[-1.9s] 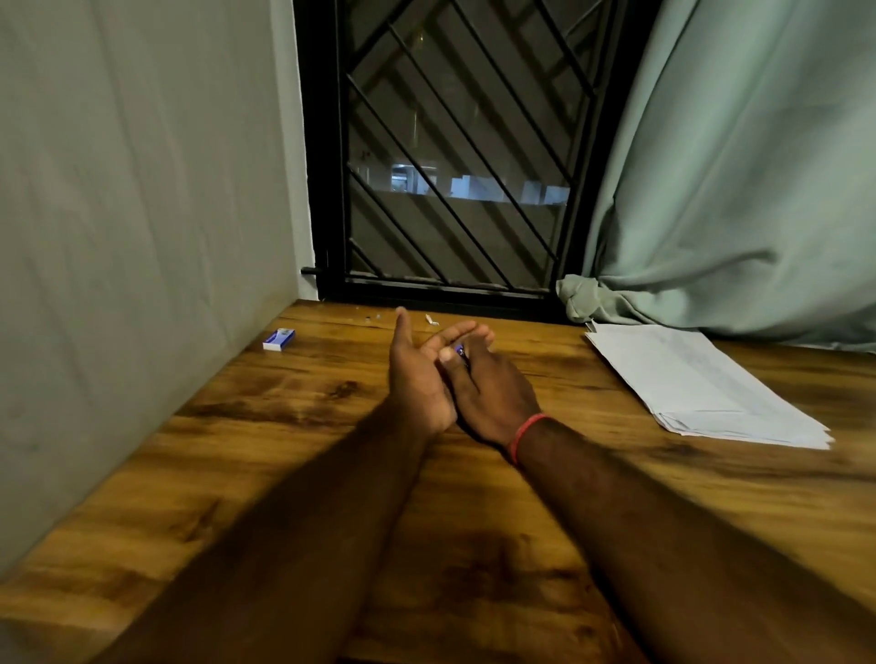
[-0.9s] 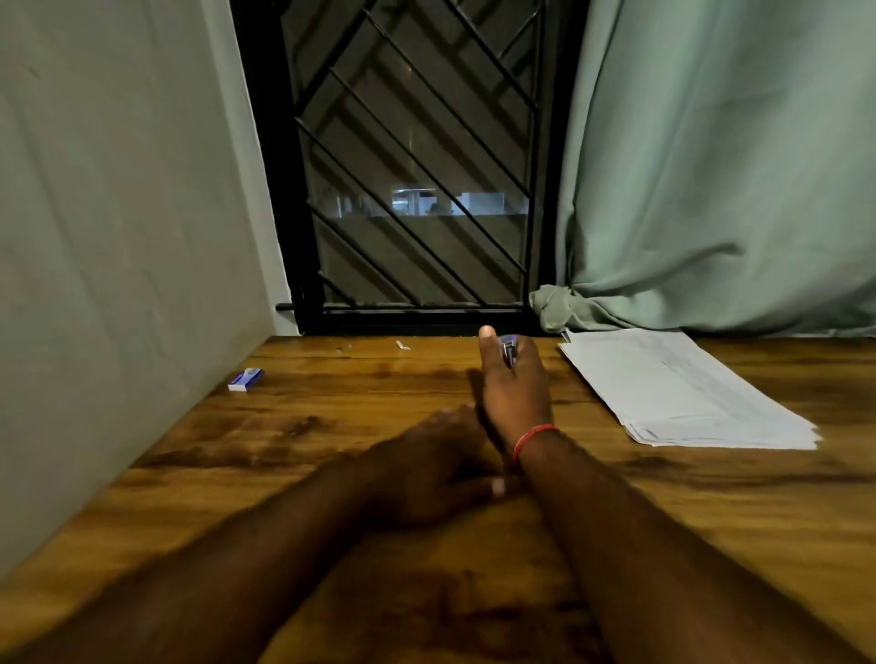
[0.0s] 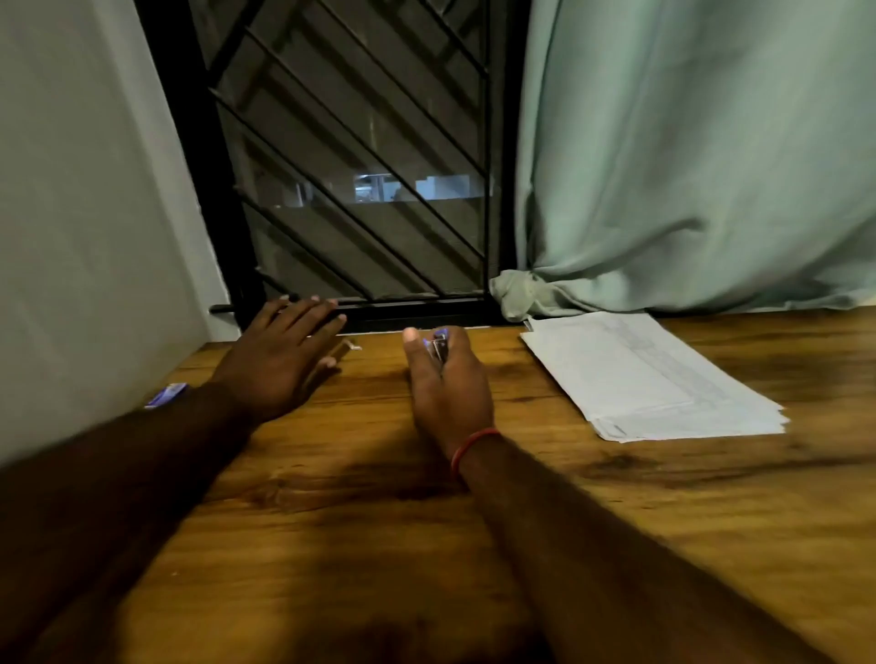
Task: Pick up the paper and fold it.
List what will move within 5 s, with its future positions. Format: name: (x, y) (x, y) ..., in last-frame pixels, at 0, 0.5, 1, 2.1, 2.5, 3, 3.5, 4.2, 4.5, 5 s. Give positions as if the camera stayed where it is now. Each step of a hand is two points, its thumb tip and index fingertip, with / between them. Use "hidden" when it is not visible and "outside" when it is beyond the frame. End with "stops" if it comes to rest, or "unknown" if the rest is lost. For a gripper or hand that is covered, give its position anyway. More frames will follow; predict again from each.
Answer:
white folded paper: (612, 367) (612, 367) (593, 365) (389, 475) (347, 499) (377, 502) (381, 501) (384, 485) (402, 477) (404, 477)
small blue and metal stapler: (438, 348) (552, 346) (645, 351) (429, 389) (401, 436) (391, 435) (398, 435) (409, 445) (418, 395) (431, 379)
left hand: (337, 357)/(338, 315) (363, 410)/(357, 404) (368, 410)/(363, 407) (360, 418)/(360, 380) (383, 437)/(384, 370) (403, 458)/(410, 399) (402, 451)/(415, 406) (348, 408)/(371, 387) (349, 415)/(372, 387) (370, 432)/(383, 403)
right hand: (413, 327)/(427, 343) (520, 379)/(563, 352) (589, 386)/(667, 361) (395, 395)/(422, 397) (358, 460)/(368, 442) (375, 449)/(371, 434) (395, 449)/(379, 444) (396, 460)/(388, 431) (412, 406)/(404, 385) (438, 388)/(421, 380)

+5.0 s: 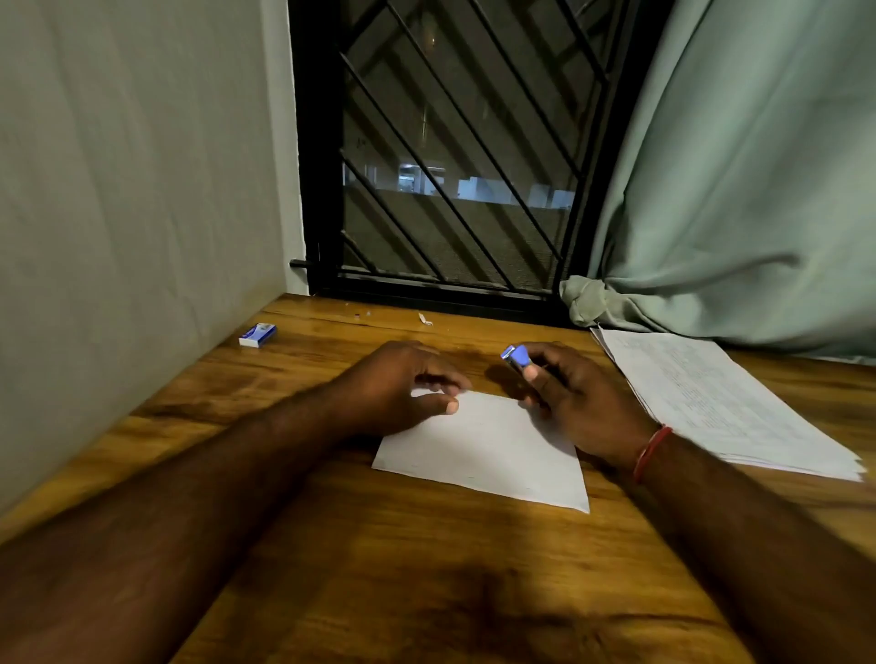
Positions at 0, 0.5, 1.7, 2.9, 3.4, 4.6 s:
white folded paper: (485, 446) (493, 453) (481, 444) (479, 443) (477, 376) (473, 335)
small blue and metal stapler: (520, 360) (530, 380) (543, 342) (548, 374) hidden hidden
left hand: (455, 399)/(469, 375) (484, 419)/(488, 415) (343, 308)/(345, 311) (456, 432)/(442, 384) (415, 324)/(419, 339) (421, 311)/(420, 325)
right hand: (526, 370)/(509, 360) (529, 365)/(510, 364) (544, 345)/(541, 327) (550, 380)/(547, 363) (584, 319)/(554, 339) (533, 337)/(527, 338)

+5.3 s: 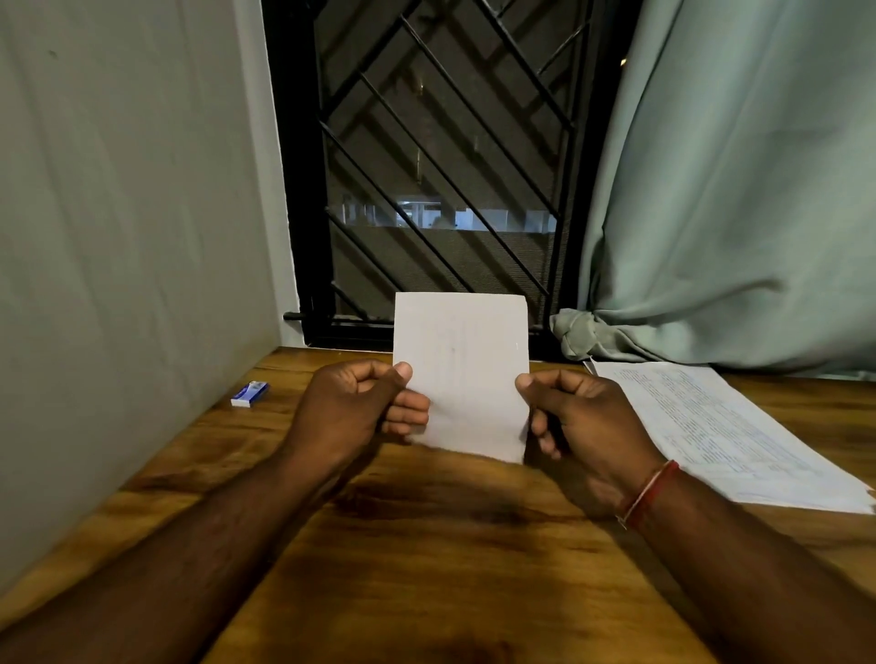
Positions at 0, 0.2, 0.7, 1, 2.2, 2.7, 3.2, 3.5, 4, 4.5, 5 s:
white folded paper: (461, 372) (460, 337) (464, 342) (463, 342) (454, 377) (474, 462) (471, 499) (466, 514) (438, 531) (433, 531) (451, 510)
left hand: (407, 366)/(411, 383) (404, 364)/(409, 377) (410, 375)/(413, 379) (411, 380)/(408, 379) (427, 381)/(406, 355) (464, 404)/(466, 365) (459, 399)/(463, 380) (463, 408)/(462, 396) (472, 419)/(464, 414) (467, 422)/(463, 417) (458, 402)/(458, 394)
right hand: (523, 381)/(519, 390) (521, 380)/(514, 382) (522, 383)/(519, 384) (521, 386)/(522, 383) (489, 403)/(522, 349) (495, 393)/(494, 360) (496, 387)/(478, 379) (493, 399)/(475, 384) (489, 416)/(475, 409) (482, 423)/(470, 408) (489, 408)/(472, 391)

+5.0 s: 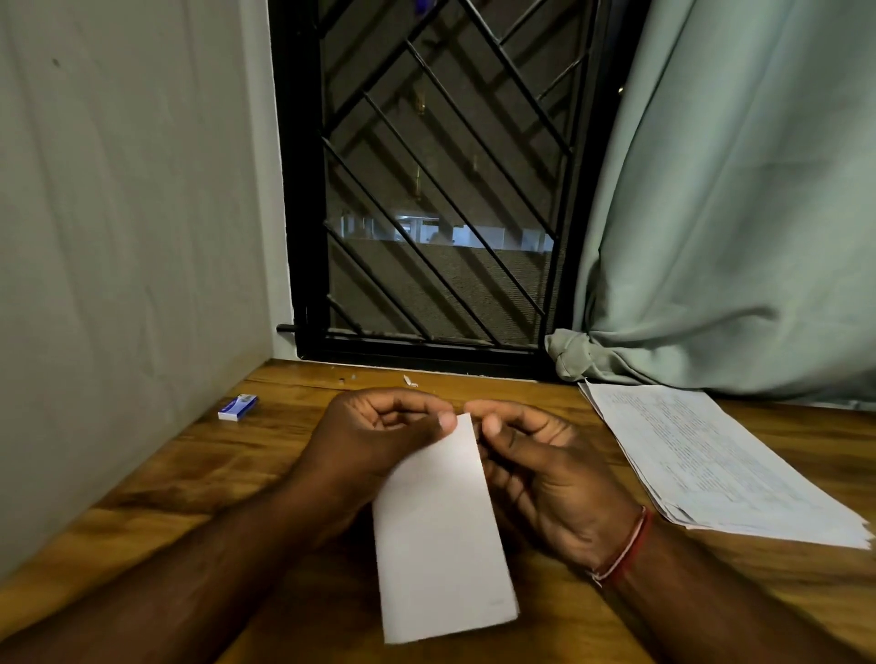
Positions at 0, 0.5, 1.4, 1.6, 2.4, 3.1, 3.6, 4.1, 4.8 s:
white folded paper: (441, 537) (459, 512) (475, 538) (436, 593) (444, 605) (439, 607) (456, 584) (455, 574) (434, 588)
left hand: (451, 424)/(451, 415) (447, 409)/(451, 391) (448, 455)/(444, 444) (443, 498)/(441, 483) (475, 518)/(464, 509) (471, 562)/(467, 514) (459, 575)/(437, 504) (465, 571)/(419, 488) (399, 543)/(401, 482)
right hand: (483, 431)/(466, 413) (473, 426)/(474, 398) (472, 455)/(476, 429) (462, 517)/(461, 479) (465, 520)/(473, 478) (474, 537)/(476, 526) (469, 641)/(484, 533) (473, 655)/(480, 538) (470, 655)/(483, 542)

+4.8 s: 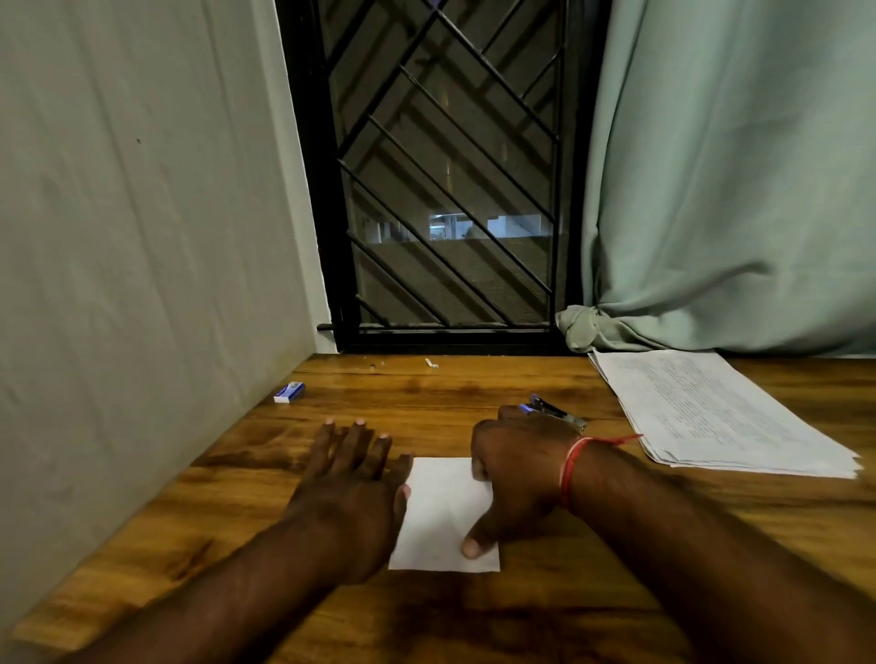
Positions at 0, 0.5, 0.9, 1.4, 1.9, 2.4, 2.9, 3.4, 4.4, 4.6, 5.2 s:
white folded paper: (442, 513) (458, 514) (443, 514) (444, 514) (434, 515) (415, 557) (440, 533) (442, 519) (476, 510) (499, 511) (499, 501)
left hand: (413, 480)/(416, 437) (445, 520)/(470, 468) (421, 482)/(433, 468) (417, 489)/(412, 481) (411, 538)/(411, 477) (404, 538)/(417, 483) (399, 541)/(415, 450) (405, 545)/(408, 490) (490, 524)/(463, 450) (505, 523)/(480, 451) (544, 533)/(468, 443)
right hand: (465, 554)/(484, 480) (470, 550)/(480, 473) (467, 548)/(478, 474) (467, 549)/(477, 476) (441, 527)/(461, 465) (408, 530)/(397, 537) (411, 477)/(447, 509) (414, 534)/(417, 462) (452, 586)/(473, 452) (478, 600)/(496, 458) (513, 590)/(526, 451)

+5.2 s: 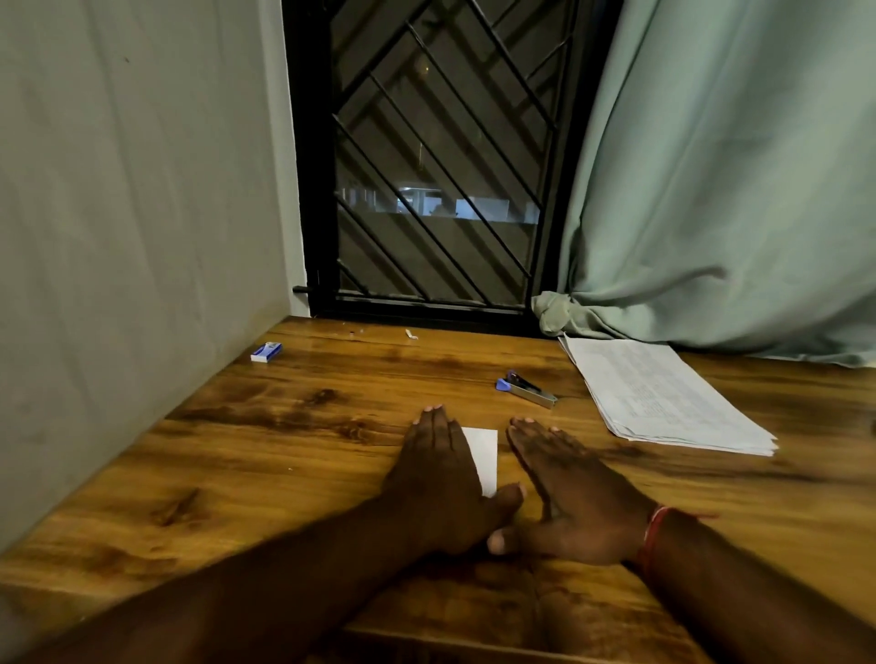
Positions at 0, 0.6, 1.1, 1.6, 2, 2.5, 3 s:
white folded paper: (479, 463) (469, 450) (453, 476) (459, 483) (493, 378) (470, 373) (462, 370)
left hand: (521, 492)/(452, 410) (520, 518)/(499, 427) (435, 388)/(423, 359) (414, 343)/(428, 356) (395, 317)/(443, 352) (449, 370)/(443, 356) (439, 364)/(426, 345)
right hand: (499, 536)/(507, 420) (508, 486)/(512, 408) (455, 466)/(486, 428) (462, 426)/(475, 422) (522, 341)/(531, 361) (519, 348)/(524, 361) (504, 365)/(504, 362)

